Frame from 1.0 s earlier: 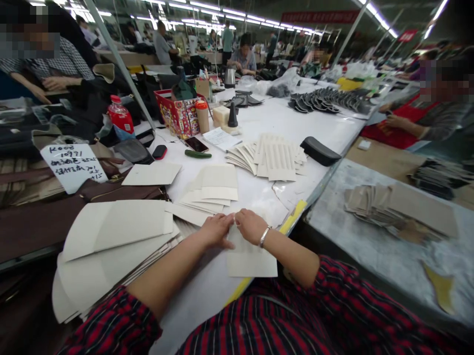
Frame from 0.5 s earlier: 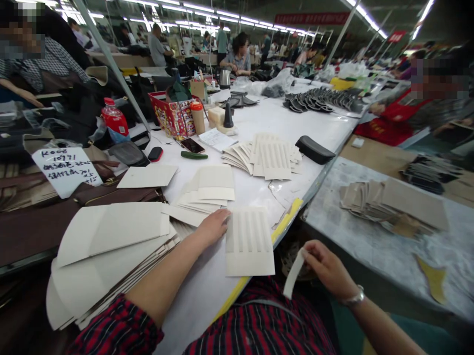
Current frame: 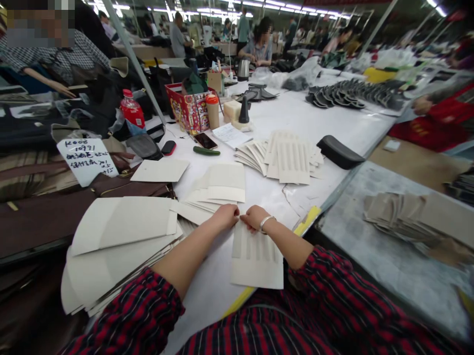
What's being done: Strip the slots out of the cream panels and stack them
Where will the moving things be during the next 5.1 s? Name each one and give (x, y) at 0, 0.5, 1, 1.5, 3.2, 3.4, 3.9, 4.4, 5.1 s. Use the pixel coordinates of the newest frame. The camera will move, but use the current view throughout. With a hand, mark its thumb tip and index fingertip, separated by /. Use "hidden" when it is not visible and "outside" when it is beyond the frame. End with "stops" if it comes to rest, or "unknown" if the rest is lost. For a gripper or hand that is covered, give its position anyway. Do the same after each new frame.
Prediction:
cream slotted panel: (258, 253) (257, 253) (257, 252) (255, 255) (260, 255) (265, 244) (295, 156) (289, 146) (296, 144)
left hand: (235, 219)/(237, 216) (235, 218)/(237, 216) (240, 222)/(241, 222) (216, 280)/(222, 260) (248, 284)/(255, 257) (253, 275)/(260, 256) (253, 258)/(255, 239) (250, 255)/(251, 236) (241, 231)/(241, 214)

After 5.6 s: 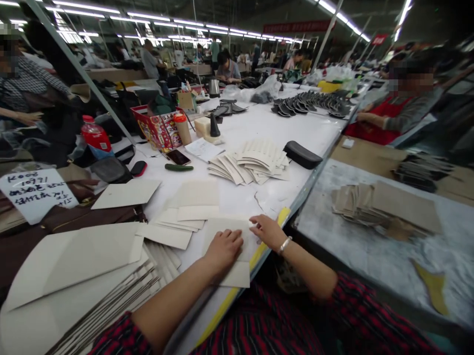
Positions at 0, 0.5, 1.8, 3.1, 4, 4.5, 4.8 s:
cream offcut strips: hidden (243, 223) (245, 221) (237, 231) (241, 240) stops
left hand: (241, 250)/(243, 243) (245, 247)/(245, 232) (239, 223)/(240, 220) (232, 255)/(237, 226) (231, 222)/(233, 219) (229, 228)/(233, 220) (226, 243)/(230, 229)
right hand: (250, 232)/(249, 226) (247, 225)/(248, 223) (243, 221)/(245, 228) (239, 246)/(238, 246) (239, 221)/(242, 224) (239, 220)/(241, 223) (233, 221)/(235, 216)

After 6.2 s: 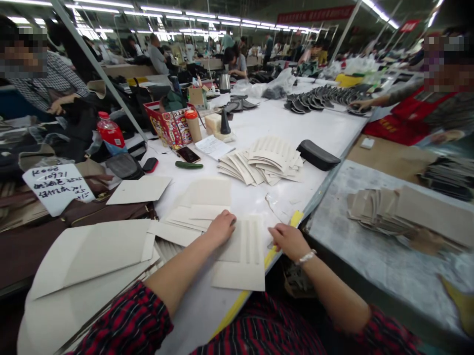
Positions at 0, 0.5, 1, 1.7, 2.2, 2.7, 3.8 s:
cream offcut strips: hidden hidden (237, 222) (224, 313) (245, 243) (241, 241) hidden
left hand: (233, 227)/(236, 224) (237, 223)/(236, 222) (226, 247)/(231, 233) (225, 253)/(232, 227) (227, 223)/(230, 221) (231, 221)/(233, 222) (219, 252)/(226, 227)
right hand: (272, 230)/(273, 240) (241, 225)/(243, 231) (240, 221)/(241, 218) (227, 346)/(226, 345) (234, 222)/(237, 226) (234, 223)/(238, 226) (209, 335)/(206, 332)

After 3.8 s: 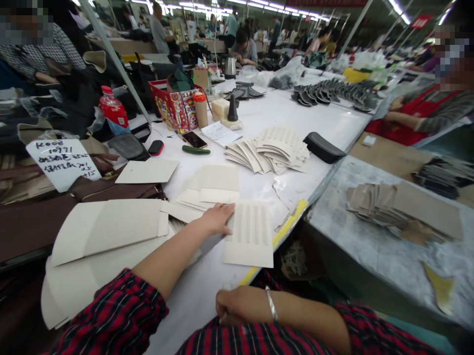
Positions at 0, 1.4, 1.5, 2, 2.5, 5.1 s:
cream slotted panel: (249, 233) (251, 233) (250, 238) (248, 234) (250, 234) (277, 142)
cream offcut strips: hidden (241, 225) (242, 236) (244, 260) (245, 260) hidden
left hand: (230, 233)/(236, 210) (214, 309)/(214, 300) (210, 301)/(212, 292) (228, 239)/(229, 237) (229, 265)/(229, 265) (228, 194)/(232, 193)
right hand: (227, 300)/(224, 297) (234, 207)/(239, 205) (228, 222)/(232, 214) (235, 237)/(238, 236) (236, 238)/(239, 237) (272, 173)/(274, 167)

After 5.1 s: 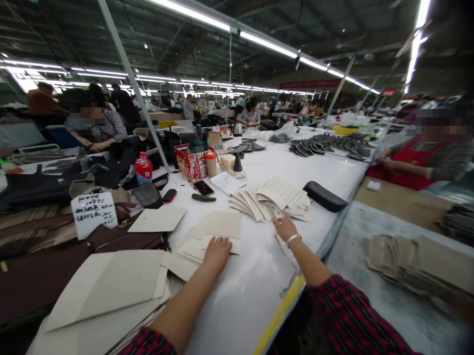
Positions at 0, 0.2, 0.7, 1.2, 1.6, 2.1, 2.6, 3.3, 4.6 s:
cream slotted panel: (221, 233) (237, 259) (250, 302) (251, 306) (251, 303) (248, 302) (247, 298) (247, 302) (248, 305)
cream offcut strips: hidden hidden hidden (263, 267) outside (280, 280) (273, 275) (256, 262) (344, 343)
left hand: (228, 247)/(233, 245) (248, 286)/(247, 287) (263, 299)/(261, 273) (264, 302)/(263, 272) (260, 310)/(262, 279) (253, 272)/(255, 267) (254, 264)/(254, 264) (250, 300)/(252, 276) (245, 280)/(248, 268)
right hand: (271, 225)/(274, 219) (270, 274)/(267, 257) (269, 282)/(263, 273) (264, 270)/(264, 269) outside (258, 265)/(266, 274) (259, 264)/(265, 274) (257, 265)/(256, 260) (344, 317)/(346, 315)

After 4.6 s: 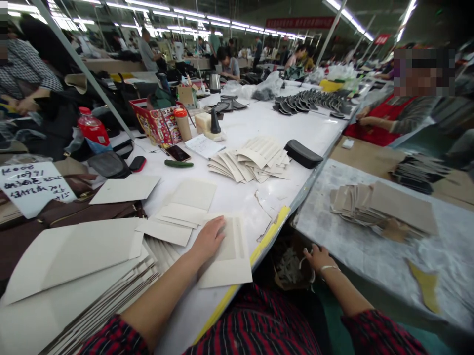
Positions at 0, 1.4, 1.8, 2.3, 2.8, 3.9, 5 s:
cream offcut strips: hidden (225, 222) (224, 225) (224, 301) (239, 241) (228, 236) (230, 290)
left hand: (224, 234)/(227, 224) (223, 251)/(224, 229) (223, 257)/(225, 228) (223, 258)/(225, 224) (217, 229)/(219, 223) (214, 247)/(216, 232) (212, 238)/(215, 224)
right hand: (307, 248)/(309, 247) (228, 223)/(227, 220) (227, 231)/(227, 231) (228, 321)/(230, 323) (231, 222)/(232, 227) (224, 223)/(224, 218) (221, 262)/(225, 261)

